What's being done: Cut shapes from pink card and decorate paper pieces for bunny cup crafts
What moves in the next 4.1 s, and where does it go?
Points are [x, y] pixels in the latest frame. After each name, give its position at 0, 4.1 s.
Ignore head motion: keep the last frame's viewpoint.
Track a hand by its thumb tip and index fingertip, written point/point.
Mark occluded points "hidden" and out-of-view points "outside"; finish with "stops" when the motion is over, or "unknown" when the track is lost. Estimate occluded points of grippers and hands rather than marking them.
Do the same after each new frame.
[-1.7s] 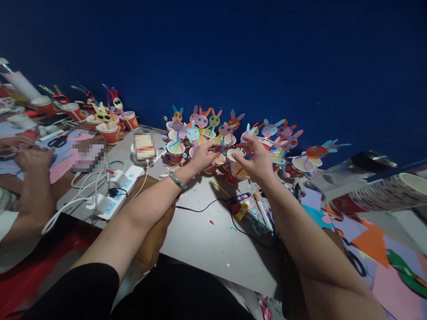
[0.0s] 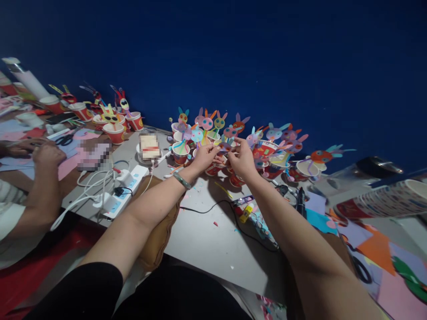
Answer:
left hand: [222, 146]/[220, 151] [219, 236]/[215, 228]

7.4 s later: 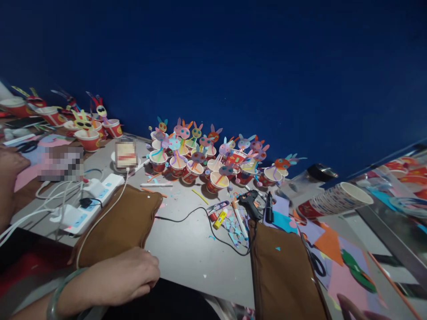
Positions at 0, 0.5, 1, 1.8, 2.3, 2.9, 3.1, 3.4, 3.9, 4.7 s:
pink card piece: [347, 286] [341, 275] [333, 259] [190, 250] [193, 240] stops
small clear round lid: hidden hidden hidden hidden hidden [263, 203] [269, 202] [286, 203] [223, 238] [194, 233]
left hand: [148, 285]/[146, 289] [170, 292]/[159, 285] [182, 293]/[171, 284] [180, 280]/[189, 256] [176, 283]/[193, 254] [180, 289]/[191, 251] [179, 291]/[191, 250] [182, 284]/[190, 243] [182, 279]/[189, 239] [182, 284]/[184, 241]

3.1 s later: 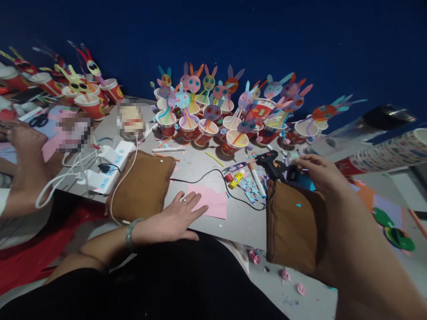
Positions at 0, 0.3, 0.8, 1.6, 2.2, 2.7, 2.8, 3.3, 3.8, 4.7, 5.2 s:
small clear round lid: [298, 161] [321, 161] [241, 197] [210, 194] [210, 191] [206, 190] stops
left hand: [199, 238]/[208, 208] [201, 233]/[206, 202] [201, 229]/[205, 199] [201, 233]/[201, 201] [201, 236]/[206, 203] stops
right hand: [292, 157]/[295, 160] [328, 154]/[323, 155] [239, 204]/[243, 200] [212, 204]/[215, 184] [210, 198]/[211, 182] [206, 198]/[211, 180] [207, 198]/[211, 181] [207, 198]/[210, 183] [209, 203]/[206, 188] [207, 199]/[211, 187] [206, 199]/[212, 188]

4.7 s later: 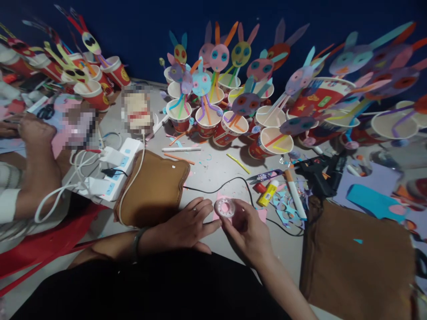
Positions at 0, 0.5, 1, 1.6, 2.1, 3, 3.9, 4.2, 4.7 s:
left hand: [212, 258]/[223, 220] [213, 259]/[220, 220] [218, 253]/[223, 215] [215, 248]/[224, 216] [218, 246]/[223, 215] stops
right hand: [225, 217]/[232, 201] [224, 217]/[232, 202] [225, 218]/[232, 201] [228, 218]/[231, 201] [224, 221]/[227, 202] [224, 226]/[230, 201] [287, 234]/[291, 220] [284, 243]/[290, 233] [270, 237]/[276, 226]

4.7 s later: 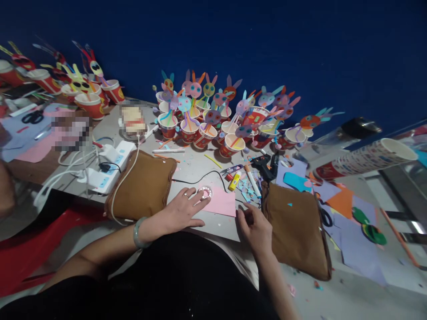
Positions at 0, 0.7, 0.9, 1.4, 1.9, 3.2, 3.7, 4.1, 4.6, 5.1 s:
brown cushion pad: [296, 229] [296, 229] [296, 229] [296, 229] [296, 229] [296, 229] [296, 229] [296, 229] [296, 219] [299, 220]

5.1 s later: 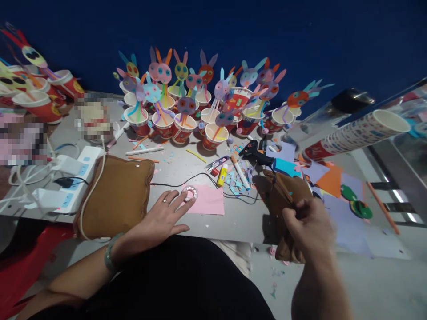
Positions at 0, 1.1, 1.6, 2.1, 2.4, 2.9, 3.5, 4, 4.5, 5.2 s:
brown cushion pad: [288, 209] [275, 212] stops
blue and lavender paper pieces: [284, 162] [284, 162] [284, 155] [305, 154] [321, 152] [306, 159] [280, 171] stops
clear ballpoint pen: hidden hidden hidden hidden hidden hidden [311, 130] [227, 186] [181, 178] [171, 174]
right hand: [289, 207]/[297, 207] [274, 178]/[275, 174] [286, 158]/[287, 155] unknown

